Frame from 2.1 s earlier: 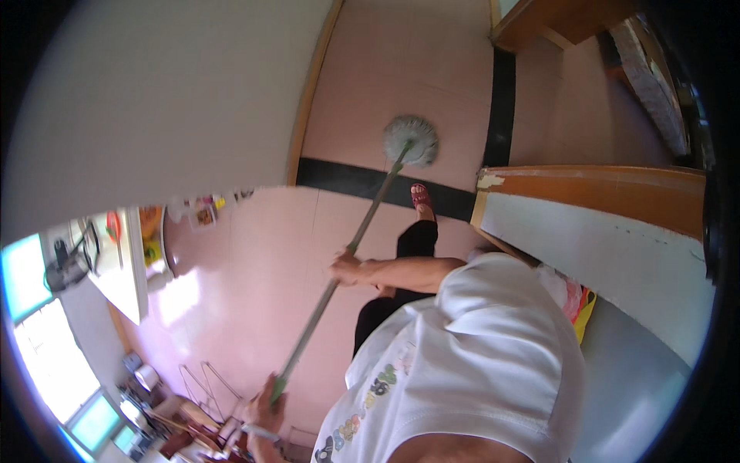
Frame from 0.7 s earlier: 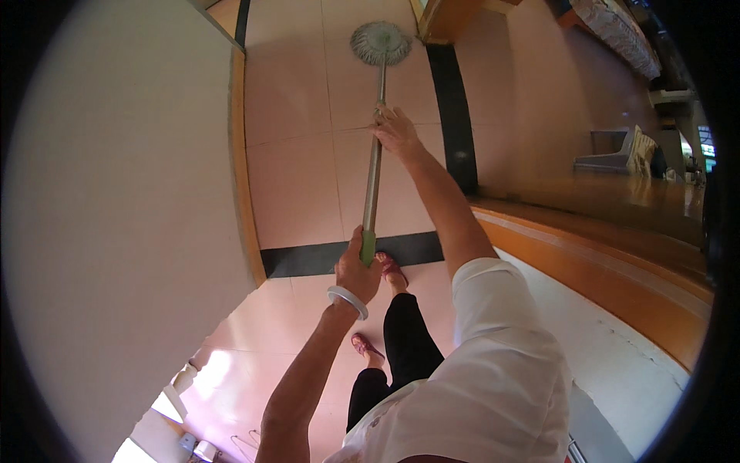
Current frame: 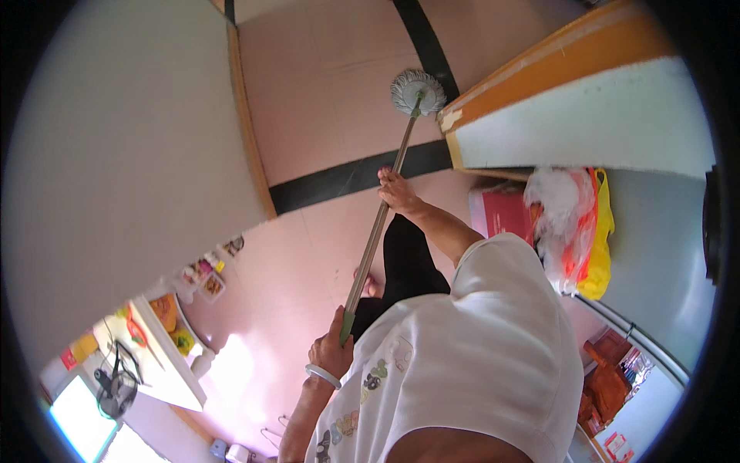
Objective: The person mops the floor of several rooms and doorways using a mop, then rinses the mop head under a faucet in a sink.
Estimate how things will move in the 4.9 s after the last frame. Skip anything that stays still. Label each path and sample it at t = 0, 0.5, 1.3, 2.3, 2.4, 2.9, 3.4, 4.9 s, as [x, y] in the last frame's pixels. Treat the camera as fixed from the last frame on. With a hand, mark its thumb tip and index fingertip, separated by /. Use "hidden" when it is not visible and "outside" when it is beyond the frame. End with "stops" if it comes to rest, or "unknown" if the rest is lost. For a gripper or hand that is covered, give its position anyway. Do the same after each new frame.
string mop with metal and green handle: [390, 191] [375, 258] [433, 313] [373, 303] [353, 313] [264, 379] [332, 382] [264, 424]
left hand: [348, 342]/[337, 310] [351, 401]/[338, 376] [322, 416]/[342, 379] [295, 425]/[292, 421] [284, 432]/[283, 429] outside outside outside
right hand: [383, 198]/[385, 197] [371, 258]/[370, 256] [407, 312]/[407, 309] [375, 274]/[374, 274] [358, 284]/[357, 283] [272, 352]/[271, 352] [327, 343]/[329, 342] [274, 429]/[274, 429]

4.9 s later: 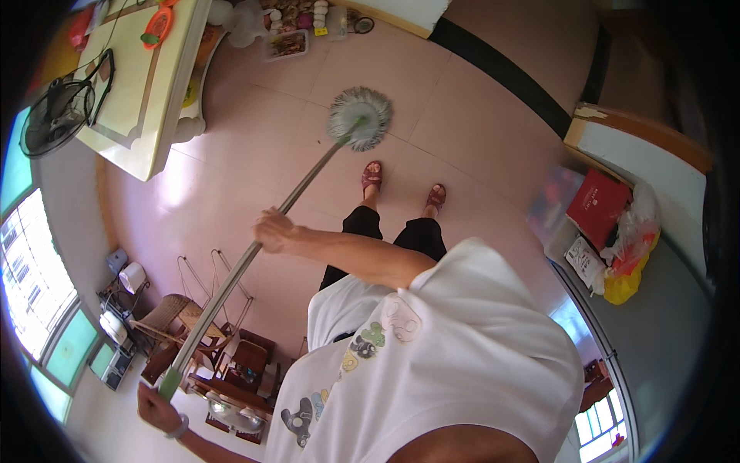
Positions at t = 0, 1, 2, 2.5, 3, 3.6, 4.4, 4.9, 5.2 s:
string mop with metal and green handle: [277, 218] [518, 174] [340, 150] [460, 139] [545, 180] [480, 228] [370, 255] [523, 264] [474, 295]
left hand: [140, 382]/[154, 389] [481, 201]/[471, 196] [227, 326]/[230, 332] [417, 290]/[401, 263] [507, 287]/[513, 258] [373, 326]/[381, 302] [274, 396]/[266, 382] [464, 341]/[476, 325] [388, 374]/[403, 360]
right hand: [269, 240]/[269, 239] [510, 166]/[517, 157] [330, 158]/[328, 153] [432, 137]/[431, 132] [514, 162]/[517, 161] [437, 212]/[443, 209] [331, 256]/[332, 251] [505, 235]/[508, 228] [449, 274]/[452, 269]

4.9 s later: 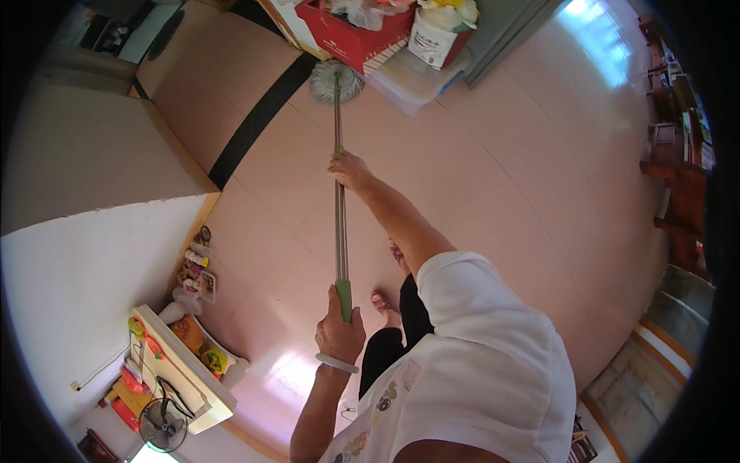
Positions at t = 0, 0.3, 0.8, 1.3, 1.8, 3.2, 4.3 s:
string mop with metal and green handle: [340, 179] [362, 257] [366, 386] [462, 235] [554, 99] [437, 290] [494, 256]
left hand: [357, 316]/[334, 293] [360, 407]/[341, 387] outside [419, 395]/[410, 391] [547, 144]/[539, 130] [367, 437]/[359, 423] [420, 368]/[418, 349]
right hand: [343, 181]/[335, 176] [356, 266]/[354, 260] [361, 405]/[361, 402] [438, 260]/[435, 255] [529, 116]/[528, 109] [415, 317]/[413, 312] [475, 261]/[470, 250]

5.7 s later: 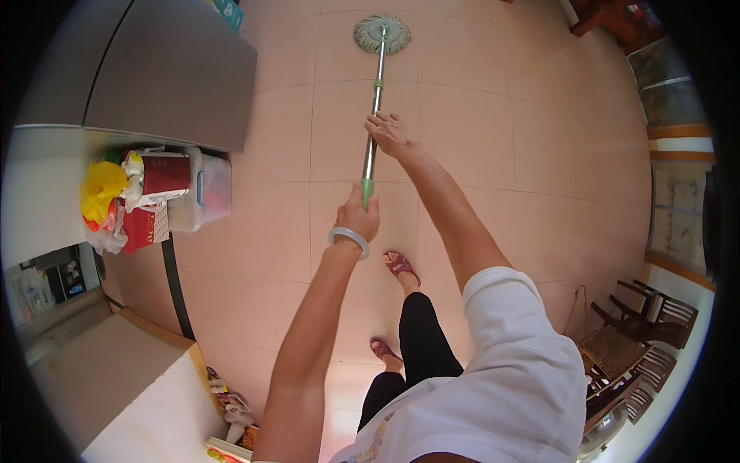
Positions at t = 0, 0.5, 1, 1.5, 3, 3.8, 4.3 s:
string mop with metal and green handle: [376, 106] [342, 352] [336, 420] [379, 209] [387, 194] [384, 230] [389, 163]
left hand: [372, 197]/[362, 183] [324, 459]/[313, 449] outside [363, 358]/[349, 341] [382, 355]/[368, 339] [374, 372]/[369, 370] [377, 297]/[378, 317]
right hand: [376, 135]/[369, 128] [333, 394]/[337, 392] [339, 462]/[337, 455] [367, 249]/[367, 245] [370, 251]/[370, 248] [383, 270]/[381, 259] [386, 196]/[387, 188]

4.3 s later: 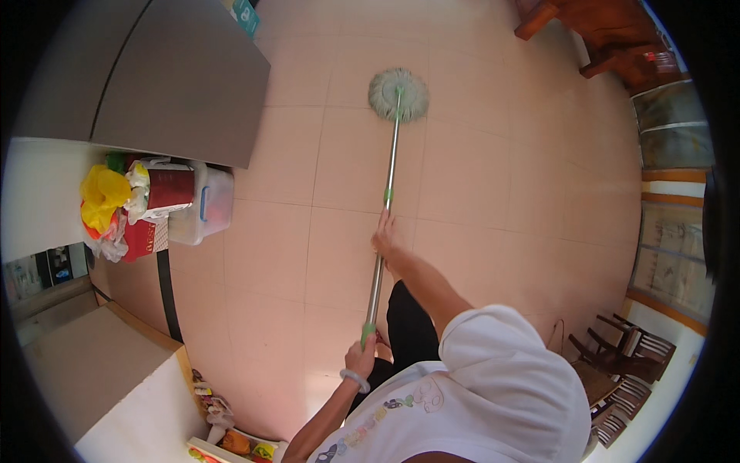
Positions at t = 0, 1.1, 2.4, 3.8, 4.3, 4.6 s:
string mop with metal and green handle: [386, 208] [353, 195] [284, 261] [274, 448] [357, 351] [431, 291]
left hand: [370, 334]/[369, 349] [326, 318]/[319, 327] [239, 395]/[225, 378] outside outside/[295, 449] [397, 401]/[393, 382]
right hand: [380, 237]/[381, 228] [347, 212]/[349, 207] [277, 279]/[274, 276] [280, 458]/[278, 453] [353, 343]/[349, 339] [421, 268]/[421, 265]

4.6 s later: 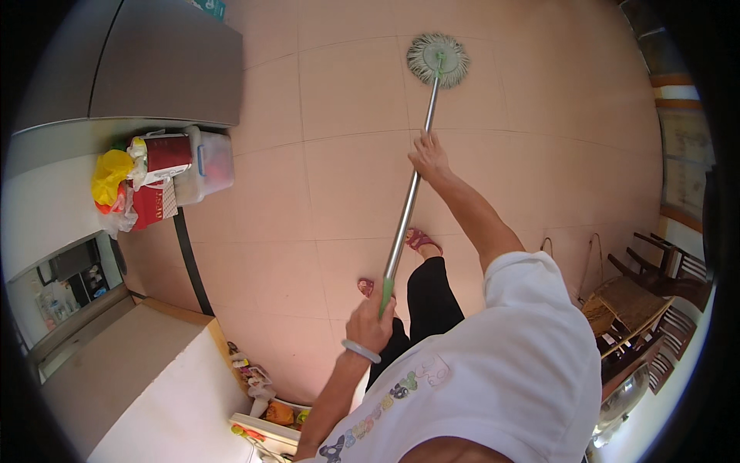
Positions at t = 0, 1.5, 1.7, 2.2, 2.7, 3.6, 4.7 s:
string mop with metal and green handle: [417, 171] [341, 307] [292, 358] [265, 366] [479, 282] [266, 355] [474, 137]
left hand: [391, 306]/[381, 278] [274, 391]/[273, 387] [233, 445]/[238, 445] outside [424, 360]/[403, 364] [234, 458]/[236, 461] [412, 266]/[403, 239]
right hand: [413, 161]/[411, 158] [348, 293]/[352, 290] [296, 360]/[297, 359] [265, 371]/[263, 364] [472, 244]/[481, 246] [269, 362]/[267, 355] [442, 153]/[444, 152]

